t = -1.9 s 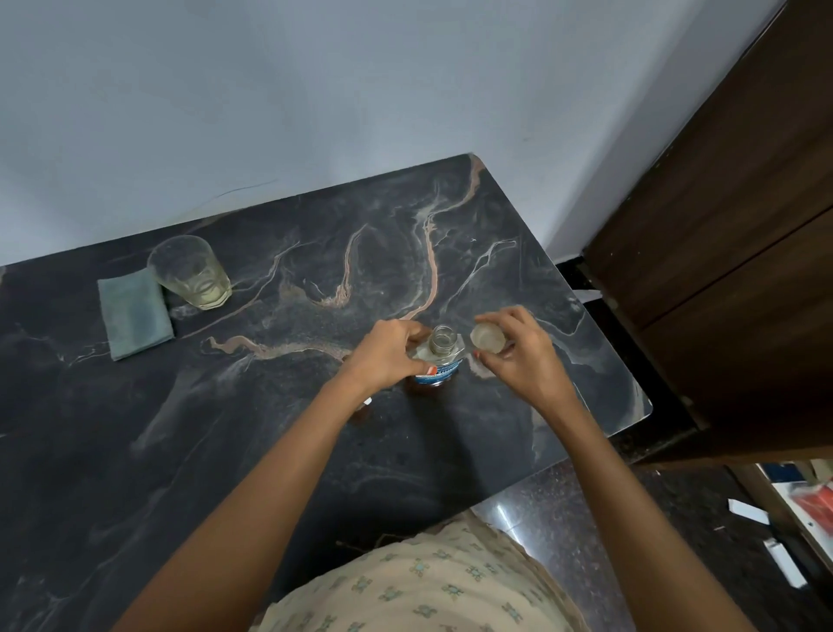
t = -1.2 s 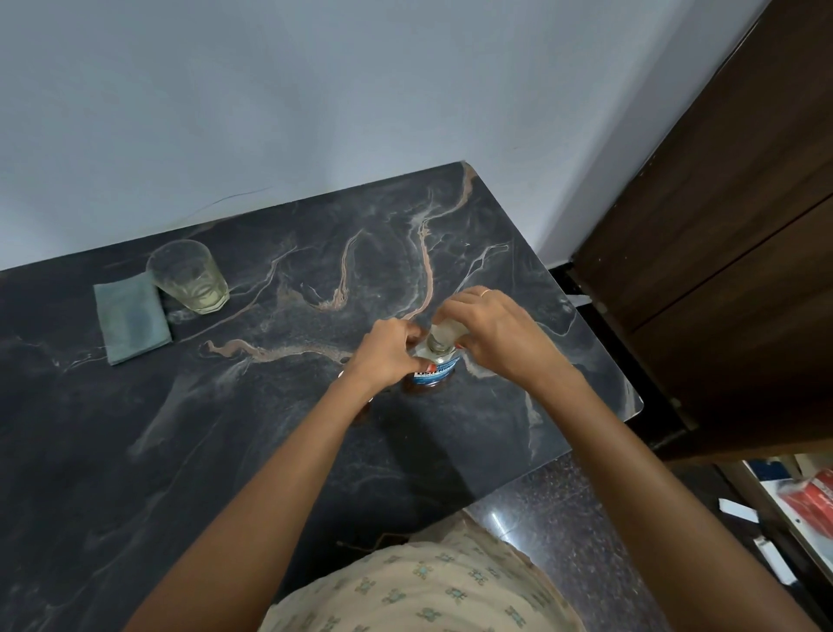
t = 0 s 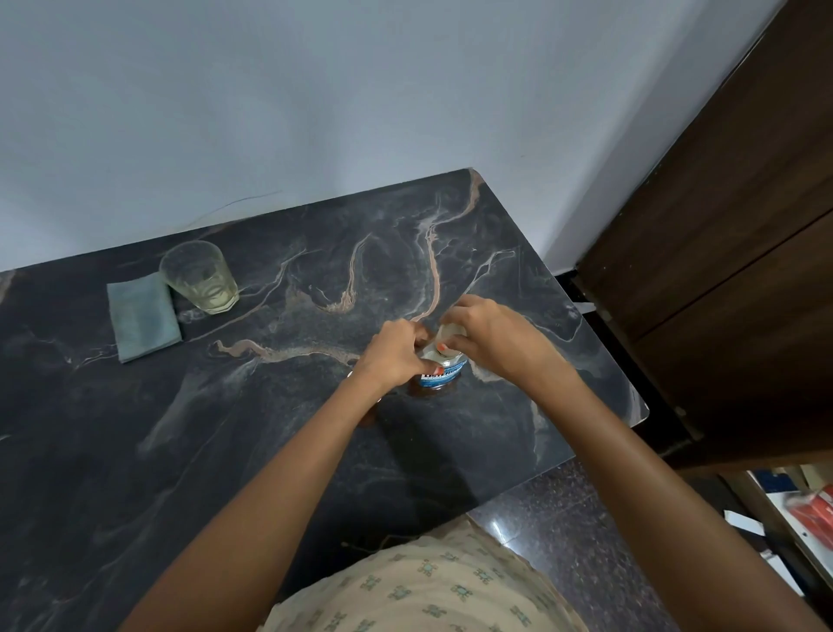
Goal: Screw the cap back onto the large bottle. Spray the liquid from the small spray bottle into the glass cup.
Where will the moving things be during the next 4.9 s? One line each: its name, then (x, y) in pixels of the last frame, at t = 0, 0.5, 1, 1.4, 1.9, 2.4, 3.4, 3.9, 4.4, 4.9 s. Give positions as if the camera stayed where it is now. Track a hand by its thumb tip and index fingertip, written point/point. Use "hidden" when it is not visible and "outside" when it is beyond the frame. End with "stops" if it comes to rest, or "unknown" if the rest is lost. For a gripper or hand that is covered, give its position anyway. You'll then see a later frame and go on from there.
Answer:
clear glass cup: (200, 278) (200, 278) (200, 278) (200, 278) (200, 278) (209, 276) (220, 307) (244, 399) (274, 442) (276, 443)
left hand: (441, 369)/(434, 349) (440, 369)/(434, 349) (442, 368)/(435, 344) (425, 348)/(412, 306) (276, 288)/(250, 250) (212, 294)/(166, 246) (214, 340)/(192, 278) (229, 454)/(218, 369) (266, 493)/(252, 416) (271, 495)/(260, 412)
right hand: (443, 335)/(440, 318) (444, 339)/(430, 320) (443, 338)/(437, 314) (426, 302)/(431, 293) (295, 269)/(299, 252) (213, 299)/(211, 236) (215, 341)/(213, 267) (236, 444)/(246, 354) (256, 486)/(275, 400) (258, 492)/(279, 400)

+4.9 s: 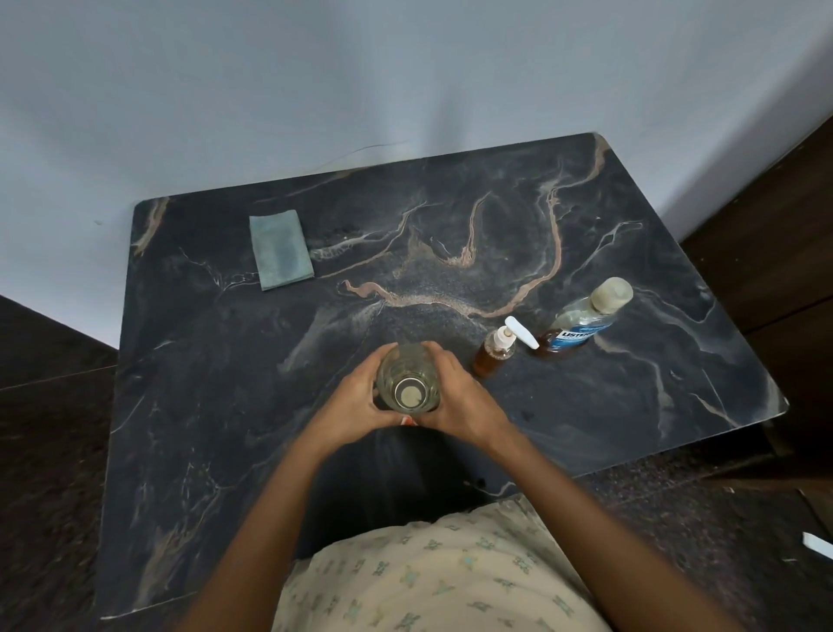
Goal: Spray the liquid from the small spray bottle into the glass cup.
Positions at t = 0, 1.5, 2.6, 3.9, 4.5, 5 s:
small amber spray bottle: (495, 349) (495, 348) (482, 395) (487, 388) (471, 399) (464, 405)
right hand: (403, 420)/(422, 339) (507, 368)/(479, 338) (453, 395)/(499, 388) (460, 391)/(495, 338) (447, 395)/(459, 344) (443, 410)/(443, 366)

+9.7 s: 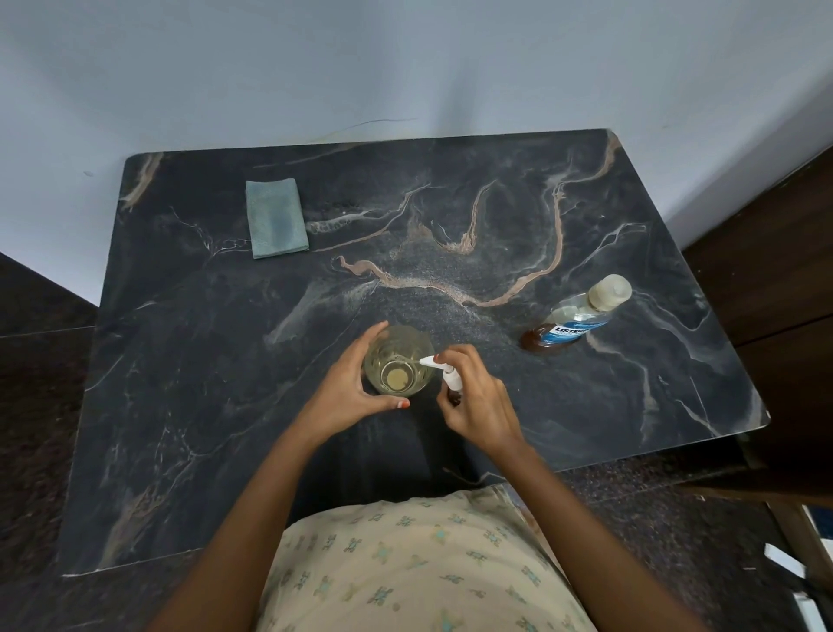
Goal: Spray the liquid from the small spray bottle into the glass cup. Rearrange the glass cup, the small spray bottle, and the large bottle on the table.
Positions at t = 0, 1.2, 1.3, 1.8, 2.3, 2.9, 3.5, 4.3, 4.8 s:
clear glass cup: (398, 362) (400, 361) (400, 362) (400, 362) (378, 288) (340, 191) stops
small amber spray bottle: (453, 387) (478, 360) (478, 362) (480, 364) (455, 290) (424, 190) (412, 181) stops
left hand: (410, 404)/(389, 321) (409, 405)/(384, 318) (409, 407)/(383, 323) (416, 401)/(388, 340) (404, 321)/(365, 272) (366, 218)/(325, 181) (361, 211)/(319, 178) (396, 268)/(358, 225) (486, 348)/(457, 296)
right hand: (438, 389)/(433, 356) (442, 363)/(463, 333) (444, 367)/(465, 336) (452, 379)/(477, 355) (439, 310)/(453, 287) (407, 218)/(423, 195) (402, 206)/(417, 178) (435, 253)/(439, 227) (521, 360)/(523, 334)

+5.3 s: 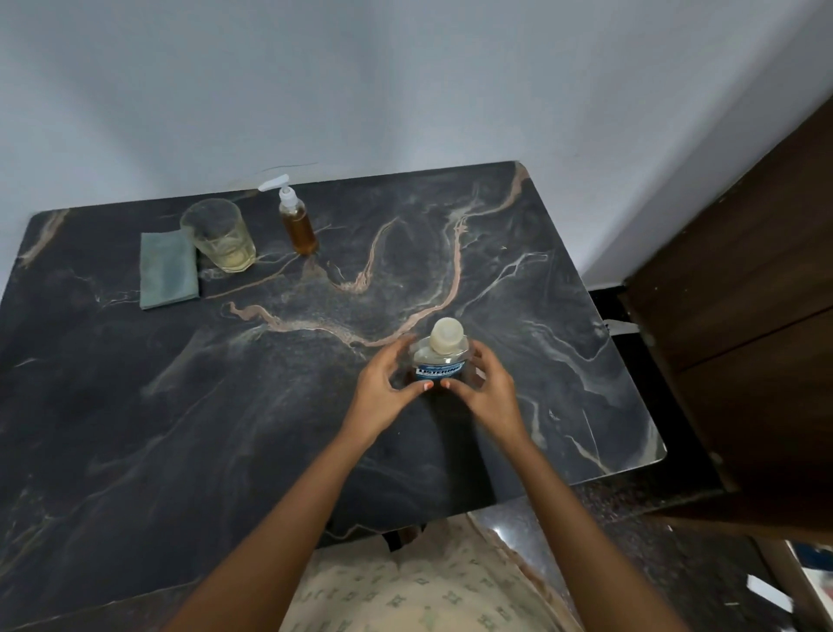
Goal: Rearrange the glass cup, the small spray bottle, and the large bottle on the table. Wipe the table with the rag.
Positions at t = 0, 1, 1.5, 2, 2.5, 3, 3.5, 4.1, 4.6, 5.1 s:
translucent bottle cap: (448, 335) (393, 197) (377, 165) stops
large Listerine bottle: (440, 364) (395, 234) (380, 208) stops
folded blue-green rag: (168, 268) (168, 268) (168, 268) (168, 268) (168, 268) (168, 268) (166, 265) (165, 293) (214, 372) (306, 441)
left hand: (431, 387)/(419, 335) (387, 245)/(378, 221) (373, 212)/(360, 189) (368, 221)/(352, 198) (321, 275)/(312, 254) (177, 282)/(169, 275) (154, 282)/(146, 274) (157, 309)/(146, 299) (184, 377)/(187, 369) (281, 449)/(276, 439)
right hand: (442, 383)/(458, 344) (396, 252)/(403, 226) (383, 220)/(392, 200) (394, 223)/(406, 202) (347, 274)/(352, 258) (218, 291)/(228, 273) (181, 280)/(197, 274) (186, 309)/(192, 297) (244, 389)/(246, 374) (332, 466)/(339, 448)

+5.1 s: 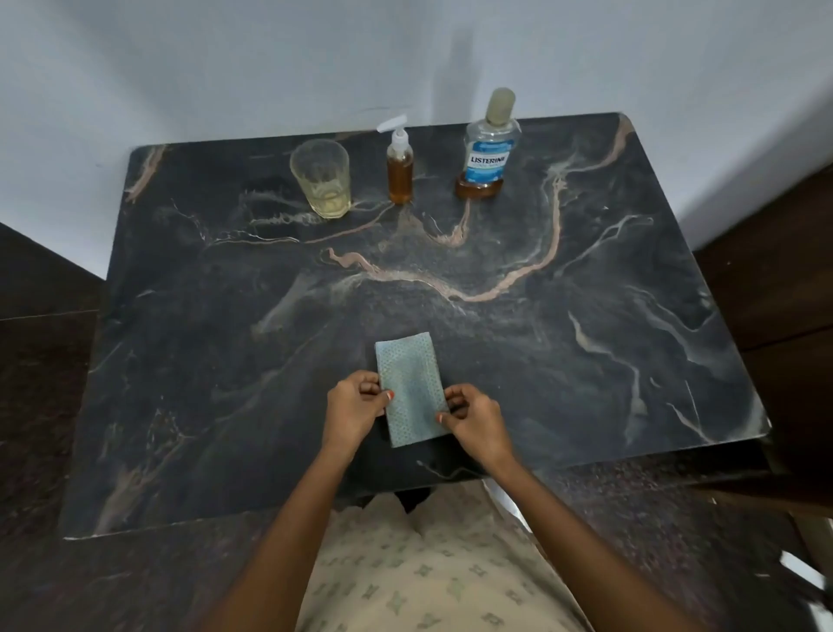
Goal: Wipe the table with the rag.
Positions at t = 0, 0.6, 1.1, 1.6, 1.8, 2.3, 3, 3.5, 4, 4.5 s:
folded blue-green rag: (411, 388) (418, 397) (435, 391) (525, 378) (463, 389) (478, 410) (434, 429) (562, 382) (437, 353) (538, 348)
left hand: (388, 393)/(384, 384) (370, 387)/(365, 373) (358, 382)/(349, 349) (357, 380)/(347, 346) (357, 381)/(347, 347) (354, 379)/(346, 346) (353, 380)/(346, 347) (355, 380)/(345, 347) (355, 381)/(346, 347) (341, 369)/(330, 337)
right hand: (436, 414)/(441, 398) (411, 407)/(431, 370) (410, 402)/(422, 364) (506, 377)/(516, 344) (443, 391)/(447, 353) (464, 419)/(467, 385) (420, 448)/(415, 418) (545, 377)/(553, 345) (415, 352)/(422, 318) (519, 347)/(528, 316)

